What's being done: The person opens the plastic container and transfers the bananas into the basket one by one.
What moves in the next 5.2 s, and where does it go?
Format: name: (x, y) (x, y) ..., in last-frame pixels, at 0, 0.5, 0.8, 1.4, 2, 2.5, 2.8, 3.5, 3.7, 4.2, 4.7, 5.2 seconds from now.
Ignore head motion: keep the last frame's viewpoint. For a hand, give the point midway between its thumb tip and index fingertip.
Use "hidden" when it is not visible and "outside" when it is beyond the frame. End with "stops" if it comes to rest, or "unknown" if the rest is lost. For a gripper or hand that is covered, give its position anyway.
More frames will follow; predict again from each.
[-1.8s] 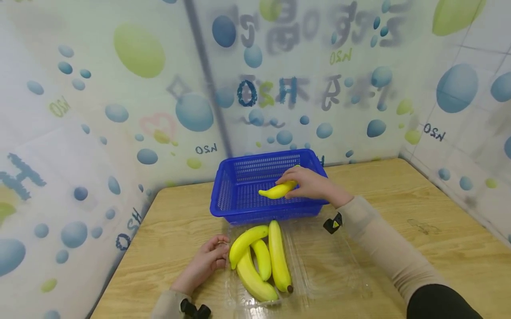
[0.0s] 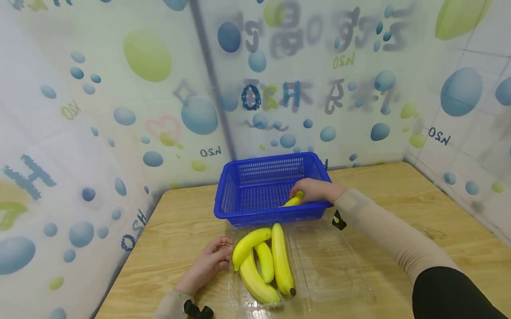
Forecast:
small yellow banana: (248, 243) (248, 243) (248, 243) (248, 243) (248, 243) (248, 243) (246, 244) (247, 244) (246, 245) (249, 247) (254, 252) (259, 256)
right hand: (291, 202) (292, 205) (292, 207) (293, 207) (277, 204) (256, 242) (241, 247) (238, 247) (237, 249) (243, 252) (248, 257) (252, 262)

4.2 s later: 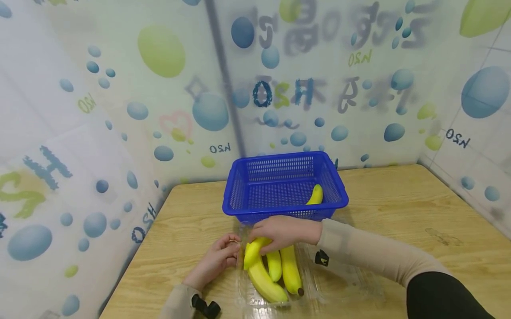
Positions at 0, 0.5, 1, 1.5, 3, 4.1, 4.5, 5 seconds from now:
small yellow banana: (257, 245) (261, 250) (266, 254) (271, 258) (271, 263) stops
right hand: (251, 250) (256, 255) (260, 260) (266, 262) (263, 271) stops

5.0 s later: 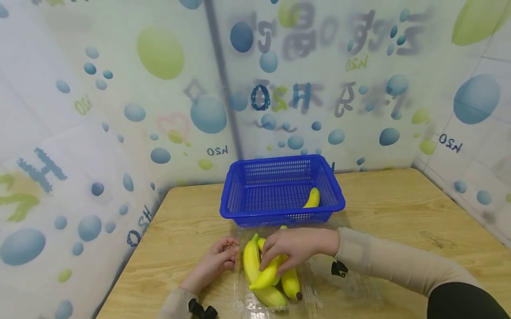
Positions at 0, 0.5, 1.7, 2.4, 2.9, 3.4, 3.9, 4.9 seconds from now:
small yellow banana: (271, 267) (270, 265) (270, 260) (270, 258) (271, 254) (270, 249) (270, 244) (274, 233)
right hand: (264, 274) (264, 271) (264, 266) (264, 263) (264, 260) (264, 255) (264, 249) (268, 237)

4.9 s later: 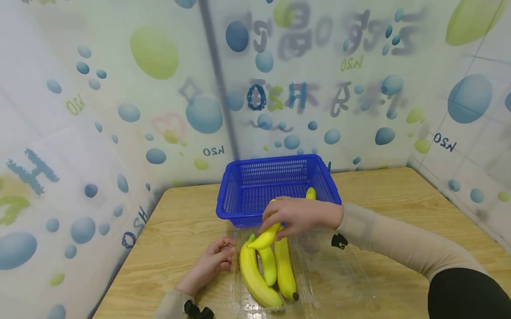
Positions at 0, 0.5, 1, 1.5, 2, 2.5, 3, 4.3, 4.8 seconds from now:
small yellow banana: (271, 233) (275, 225) (280, 216) (281, 209) (282, 201) (286, 199) (288, 198) (294, 202) (296, 203)
right hand: (264, 238) (269, 228) (273, 220) (275, 212) (276, 204) (280, 201) (282, 200) (288, 204) (290, 206)

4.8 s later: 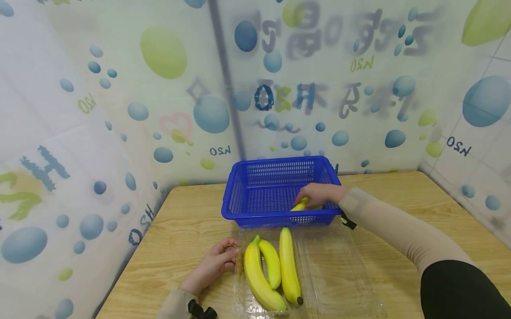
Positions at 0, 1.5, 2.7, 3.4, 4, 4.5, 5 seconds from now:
right hand: (296, 208) (282, 204) (262, 268) (269, 278) (265, 278) (265, 279) (267, 273)

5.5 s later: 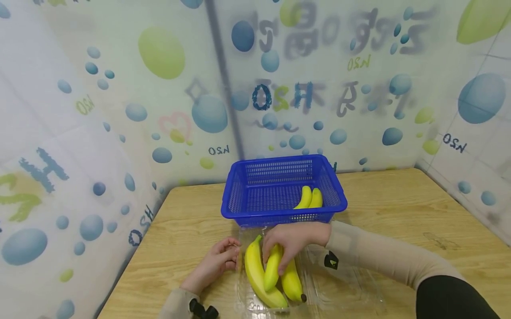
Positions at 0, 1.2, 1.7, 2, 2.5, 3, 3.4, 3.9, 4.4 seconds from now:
small greenish-yellow banana: (274, 262) (277, 261) (278, 259) (278, 258) (275, 254) (275, 253) (275, 251) (275, 249) (275, 245)
right hand: (268, 270) (271, 269) (273, 266) (272, 265) (269, 263) (270, 261) (269, 259) (268, 257) (268, 254)

